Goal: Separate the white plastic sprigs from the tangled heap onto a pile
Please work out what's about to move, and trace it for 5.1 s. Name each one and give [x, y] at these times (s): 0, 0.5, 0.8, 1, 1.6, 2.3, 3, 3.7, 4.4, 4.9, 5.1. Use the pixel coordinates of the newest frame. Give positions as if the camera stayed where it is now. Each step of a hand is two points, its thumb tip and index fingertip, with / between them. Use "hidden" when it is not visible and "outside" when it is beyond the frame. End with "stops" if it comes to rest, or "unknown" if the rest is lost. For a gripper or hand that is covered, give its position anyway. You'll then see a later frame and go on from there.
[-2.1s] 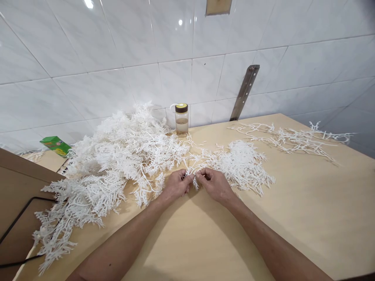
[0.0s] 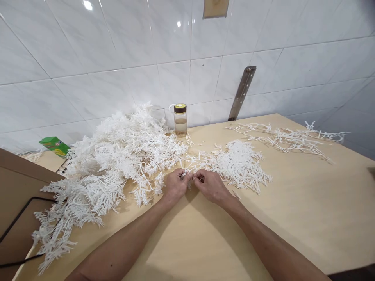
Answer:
left hand: [192, 172]/[186, 181] [191, 170]/[186, 179] [189, 165]/[185, 176] [188, 164]/[188, 173] [192, 168]/[184, 179] [187, 167]/[184, 175] [190, 168]/[185, 177] [191, 170]/[184, 179] [189, 166]/[186, 175] stops
right hand: [195, 178]/[195, 183] [196, 173]/[197, 177] [220, 161]/[220, 163] [214, 164]/[213, 165] [192, 175]/[194, 181] [196, 176]/[197, 180] [192, 176]/[193, 183] [193, 181]/[194, 184] [209, 165]/[209, 164] [192, 176]/[192, 179] [193, 178]/[191, 180]

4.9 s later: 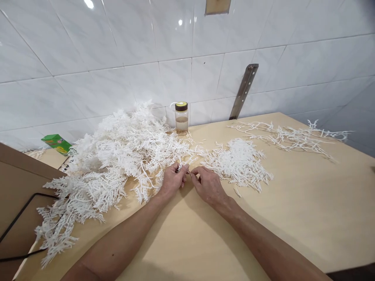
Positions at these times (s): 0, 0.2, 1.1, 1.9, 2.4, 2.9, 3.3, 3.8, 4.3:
white plastic branch: [185, 167] [186, 167] [186, 166] [185, 162] [185, 158] [179, 153] [189, 162] [192, 167] [194, 169]
left hand: [190, 164]/[187, 173] [189, 164]/[187, 172] [191, 166]/[189, 174] [183, 160]/[183, 159] [181, 157]/[181, 151] [175, 151]/[175, 144] [185, 158]/[184, 159] [194, 167]/[193, 169] [199, 176]/[198, 176]
right hand: [193, 174]/[192, 177] [194, 176]/[192, 178] [214, 161]/[215, 163] [203, 174]/[200, 170] [208, 165]/[206, 162] [188, 175]/[188, 163] [212, 157]/[209, 153] [200, 165]/[201, 165] [206, 160]/[208, 159]

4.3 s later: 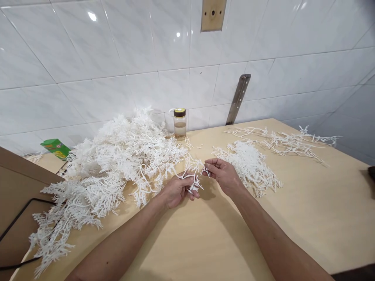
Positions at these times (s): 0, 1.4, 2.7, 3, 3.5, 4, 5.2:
right hand: [204, 164]/[206, 163] [196, 172]/[199, 179] [197, 172]/[199, 179] [196, 175]/[197, 182] [196, 172]/[196, 176] [194, 175]/[198, 182] [196, 182]/[197, 184]

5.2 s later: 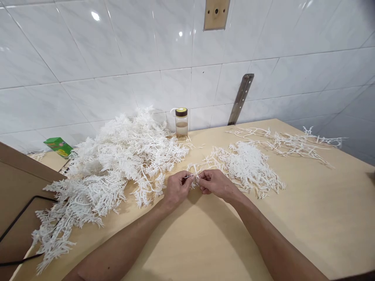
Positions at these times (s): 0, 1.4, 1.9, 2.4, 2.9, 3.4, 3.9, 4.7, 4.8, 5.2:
right hand: [197, 182]/[199, 184] [196, 173]/[198, 175] [191, 174]/[194, 179] [196, 175]/[197, 177] [197, 175]/[200, 174] [191, 177]/[195, 181] [191, 178]/[194, 179] [194, 178]/[198, 177] [194, 177]/[197, 178] [191, 176]/[196, 183]

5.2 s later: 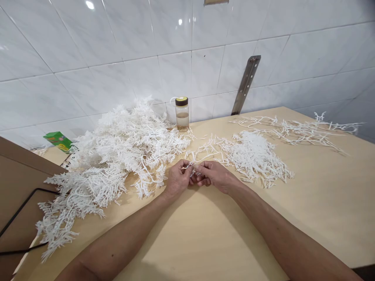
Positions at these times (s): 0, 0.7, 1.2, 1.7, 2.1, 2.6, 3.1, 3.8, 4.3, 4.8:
right hand: [192, 166]/[197, 174] [192, 172]/[196, 173] [197, 175]/[195, 175] [194, 175]/[195, 175] [191, 173]/[194, 176] [193, 173]/[195, 175] [194, 175]/[196, 176] [193, 166]/[197, 172] [192, 172]/[195, 175] [193, 173]/[194, 174]

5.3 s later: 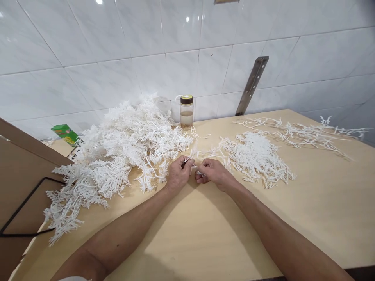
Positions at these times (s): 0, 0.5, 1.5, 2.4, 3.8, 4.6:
white plastic branch: [195, 167] [194, 166] [200, 179] [213, 178] hidden hidden
left hand: [194, 160]/[192, 165] [193, 157]/[192, 162] [189, 152]/[189, 153] [193, 155]/[194, 156] [172, 157]/[176, 151] [180, 160]/[180, 156]
right hand: [195, 170]/[200, 169] [193, 164]/[197, 169] [199, 177]/[201, 178] [207, 164]/[207, 155] [197, 161]/[195, 159] [198, 162]/[196, 161]

